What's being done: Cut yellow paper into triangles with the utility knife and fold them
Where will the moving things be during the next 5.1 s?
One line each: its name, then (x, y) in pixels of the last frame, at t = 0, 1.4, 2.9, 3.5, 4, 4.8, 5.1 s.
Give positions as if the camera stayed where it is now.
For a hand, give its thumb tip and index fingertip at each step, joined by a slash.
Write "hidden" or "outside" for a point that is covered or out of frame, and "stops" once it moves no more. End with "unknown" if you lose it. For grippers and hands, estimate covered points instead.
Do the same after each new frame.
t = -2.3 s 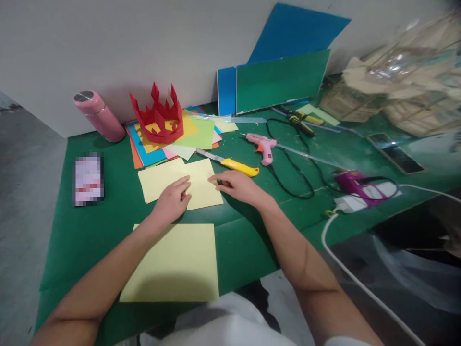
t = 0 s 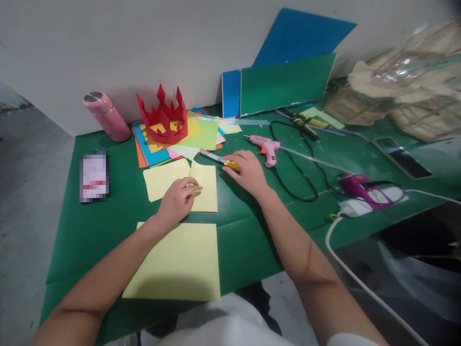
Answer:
yellow utility knife: (230, 164) (238, 174) (230, 182) (230, 181) stops
small folded yellow paper: (202, 187) (194, 182) (193, 186) (193, 190) stops
left hand: (190, 193)/(202, 190) (191, 183)/(183, 187) (184, 184)/(191, 172) (194, 190)/(195, 174) (204, 195)/(203, 178) stops
right hand: (224, 167)/(222, 160) (239, 177)/(229, 171) (229, 184)/(220, 180) (230, 184)/(222, 180) (229, 183)/(221, 178) (230, 180)/(221, 177) (231, 180)/(222, 176)

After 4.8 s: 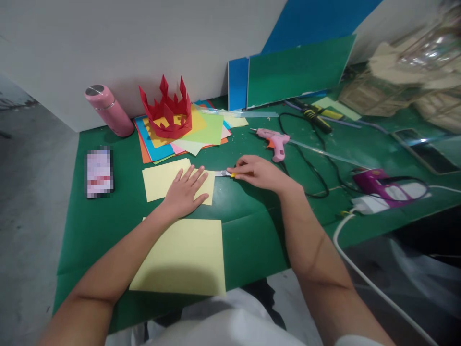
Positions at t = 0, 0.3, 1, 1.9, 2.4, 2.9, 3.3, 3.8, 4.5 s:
yellow utility knife: (232, 174) (233, 173) (230, 173) (231, 176) (228, 185) (229, 190) (229, 189) (222, 185) (208, 177)
small folded yellow paper: (197, 186) (197, 187) (198, 188) (200, 189) (204, 197) stops
stack of yellow paper pieces: (166, 179) (166, 179) (169, 179) (172, 179) (174, 185) stops
left hand: (208, 193)/(208, 174) (208, 194)/(208, 174) (209, 198)/(210, 176) (201, 189)/(197, 171) (205, 198)/(201, 179) (201, 201)/(199, 183) (201, 201)/(199, 183) (201, 201)/(193, 177) (201, 201)/(195, 182)
right hand: (235, 175)/(225, 172) (236, 175)/(227, 171) (234, 174)/(225, 171) (233, 177)/(225, 174) (229, 187)/(221, 183) (229, 193)/(222, 189) (231, 192)/(224, 188) (224, 186)/(217, 182) (210, 179)/(205, 175)

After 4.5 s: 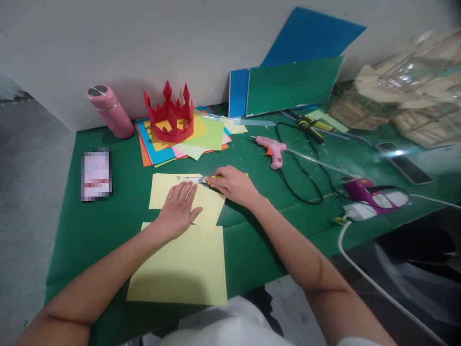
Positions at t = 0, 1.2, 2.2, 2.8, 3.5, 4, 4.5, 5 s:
yellow utility knife: (209, 182) (245, 170) stops
small folded yellow paper: (205, 205) (197, 201) (181, 188) (178, 185) hidden hidden hidden hidden
large yellow paper sheet: (180, 263) (180, 263) (180, 263) (180, 258) (194, 164) (208, 170) (196, 179) (207, 184)
stack of yellow paper pieces: (175, 191) (173, 192) (166, 192) stops
left hand: (201, 206)/(195, 187) (200, 221)/(191, 178) (196, 200)/(187, 177) (190, 190)/(191, 184) (183, 180)/(177, 166) (195, 189)/(178, 162) (198, 188)/(197, 175) (203, 194)/(202, 186)
right hand: (211, 184)/(206, 180) (207, 204)/(204, 175) (215, 232)/(198, 195) (215, 224)/(207, 222) (239, 172)/(224, 182) (227, 176)/(223, 157) (195, 221)/(193, 181) (212, 193)/(208, 176)

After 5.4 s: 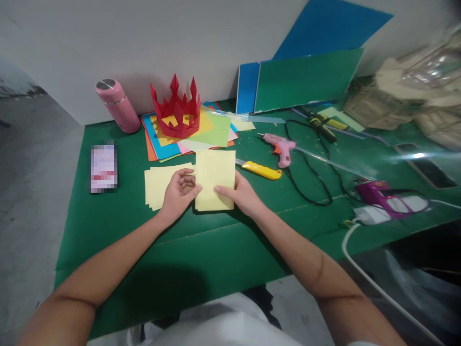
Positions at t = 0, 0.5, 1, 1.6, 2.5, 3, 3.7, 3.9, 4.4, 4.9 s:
large yellow paper sheet: (215, 180) (216, 180) (215, 180) (216, 188) (212, 190) stops
left hand: (201, 187)/(191, 173) (201, 187)/(197, 184) (200, 187)/(201, 180) (202, 192)/(202, 176) (201, 192)/(201, 176) (200, 192)/(202, 181) (204, 198)/(206, 196) stops
right hand: (214, 188)/(217, 169) (214, 187)/(218, 167) (213, 188)/(217, 168) (217, 178)/(222, 157) (210, 193)/(201, 187) (210, 193)/(201, 186) (210, 193)/(201, 185) (210, 194)/(200, 184) (210, 193)/(205, 186) (210, 192)/(204, 187)

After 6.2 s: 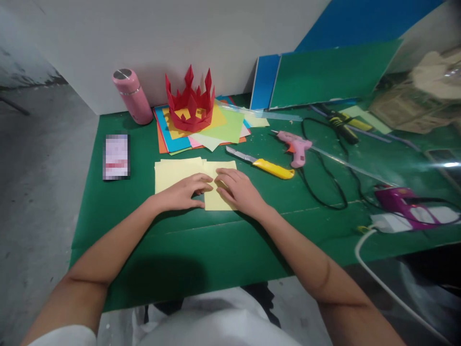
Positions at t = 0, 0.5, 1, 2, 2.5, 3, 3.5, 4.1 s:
right hand: (219, 188)/(214, 183) (218, 188)/(214, 183) (217, 188)/(215, 182) (213, 188)/(214, 181) (225, 183)/(223, 174) (235, 195)/(234, 170) (236, 209)/(234, 173) (244, 184)/(236, 181)

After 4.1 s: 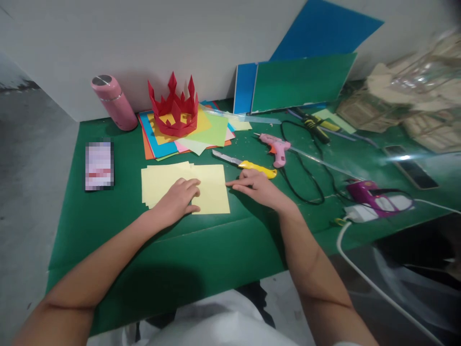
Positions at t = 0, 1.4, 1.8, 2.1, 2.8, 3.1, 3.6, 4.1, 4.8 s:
yellow utility knife: (245, 164) (245, 164) (245, 164) (245, 165) (239, 181) (236, 183) (237, 185) (237, 186) (236, 182)
large yellow paper sheet: (210, 188) (209, 188) (208, 188) (201, 189) (197, 186) stops
stack of yellow paper pieces: (166, 185) (166, 185) (166, 185) (166, 185) (157, 185) stops
left hand: (201, 207)/(197, 198) (196, 205)/(214, 208) (206, 211)/(214, 207) (208, 216)/(212, 202) (193, 181)/(196, 182) (192, 180)/(196, 182) (192, 186)/(203, 181) (188, 189)/(203, 180) (189, 189)/(201, 176)
right hand: (231, 186)/(224, 184) (222, 177)/(222, 162) (223, 200)/(219, 173) (237, 168)/(234, 155) (242, 182)/(230, 179) (237, 185)/(226, 185) (236, 186)/(227, 181) (234, 186)/(227, 182) (235, 182)/(227, 178)

